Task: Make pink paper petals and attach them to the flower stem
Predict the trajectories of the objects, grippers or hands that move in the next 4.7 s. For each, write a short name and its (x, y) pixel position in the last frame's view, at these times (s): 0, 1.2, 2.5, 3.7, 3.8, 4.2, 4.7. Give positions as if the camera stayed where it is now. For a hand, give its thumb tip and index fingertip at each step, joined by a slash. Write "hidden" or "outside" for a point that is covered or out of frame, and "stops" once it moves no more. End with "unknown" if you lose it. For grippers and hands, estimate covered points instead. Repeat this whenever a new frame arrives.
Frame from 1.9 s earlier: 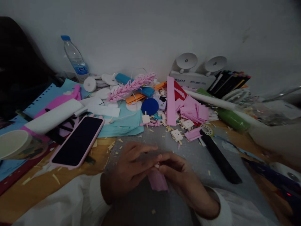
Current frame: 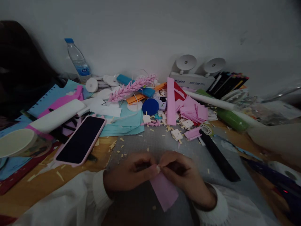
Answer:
small pink paper strip: (163, 188) (157, 182) (155, 176) (153, 180) (153, 181) (154, 176) (156, 178)
left hand: (161, 169)/(154, 177) (158, 168)/(151, 177) (154, 170)/(150, 174) (160, 172)/(150, 177) (159, 170)/(151, 177) (157, 167)/(154, 175) (159, 170)/(153, 176)

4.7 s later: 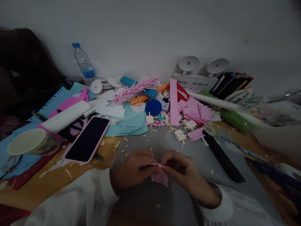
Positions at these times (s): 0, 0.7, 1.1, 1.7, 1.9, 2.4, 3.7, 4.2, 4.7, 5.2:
small pink paper strip: (160, 176) (159, 177) (162, 176) (157, 176) (157, 173) (159, 175) (157, 175) (163, 163) (158, 166) (160, 170)
left hand: (163, 168)/(157, 174) (160, 167)/(156, 175) (161, 163)/(156, 174) (162, 165)/(158, 172) (162, 164)/(159, 173) (161, 164)/(160, 172) (164, 167)/(158, 175) (164, 167)/(161, 165) (159, 167)/(153, 175) (160, 166)/(155, 171)
right hand: (160, 166)/(162, 167) (159, 164)/(161, 165) (163, 164)/(163, 163) (163, 168)/(162, 168) (163, 167)/(162, 166) (162, 164)/(164, 165) (160, 167)/(160, 167) (165, 158)/(166, 158) (159, 162)/(158, 161) (164, 166)/(162, 164)

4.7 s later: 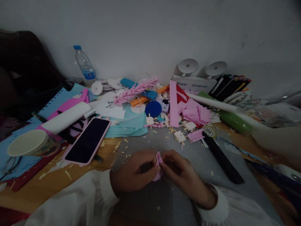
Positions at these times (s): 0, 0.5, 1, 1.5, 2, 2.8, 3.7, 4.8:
small pink paper strip: (159, 167) (161, 171) (160, 175) (160, 175) (162, 176) (162, 176) (160, 175) (158, 168)
left hand: (160, 167)/(154, 176) (161, 167)/(155, 172) (160, 166)/(159, 175) (164, 166)/(161, 170) (163, 166)/(159, 172) (161, 167)/(157, 176) (162, 169)/(157, 176) (162, 162)/(160, 170)
right hand: (160, 163)/(159, 162) (164, 167)/(162, 165) (163, 168)/(162, 167) (163, 169)/(161, 168) (163, 169)/(164, 168) (160, 166)/(164, 168) (163, 168)/(161, 167) (162, 166)/(160, 163)

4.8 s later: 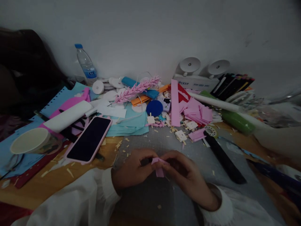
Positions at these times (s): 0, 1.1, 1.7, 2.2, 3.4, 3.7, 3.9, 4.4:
left hand: (163, 161)/(161, 169) (160, 159)/(159, 170) (162, 161)/(161, 169) (160, 166)/(163, 170) (165, 166)/(160, 175) (163, 162)/(162, 172) (162, 162)/(161, 172) (163, 158)/(163, 167)

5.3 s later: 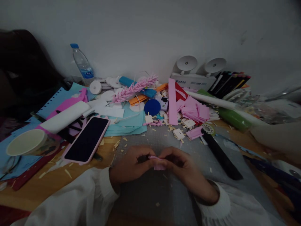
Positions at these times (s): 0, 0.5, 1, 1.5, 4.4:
small pink paper strip: (158, 163) (158, 164) (155, 163) (155, 156) (153, 152)
left hand: (160, 159)/(155, 166) (153, 152)/(146, 166) (159, 158)/(153, 169) (159, 157)/(158, 161) (152, 150)/(154, 161)

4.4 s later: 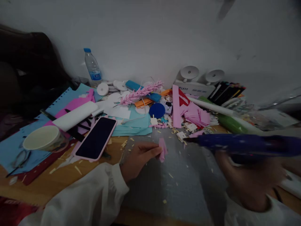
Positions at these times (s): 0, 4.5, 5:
left hand: (162, 148)/(163, 158) (163, 150)/(168, 154) (167, 153)/(167, 157)

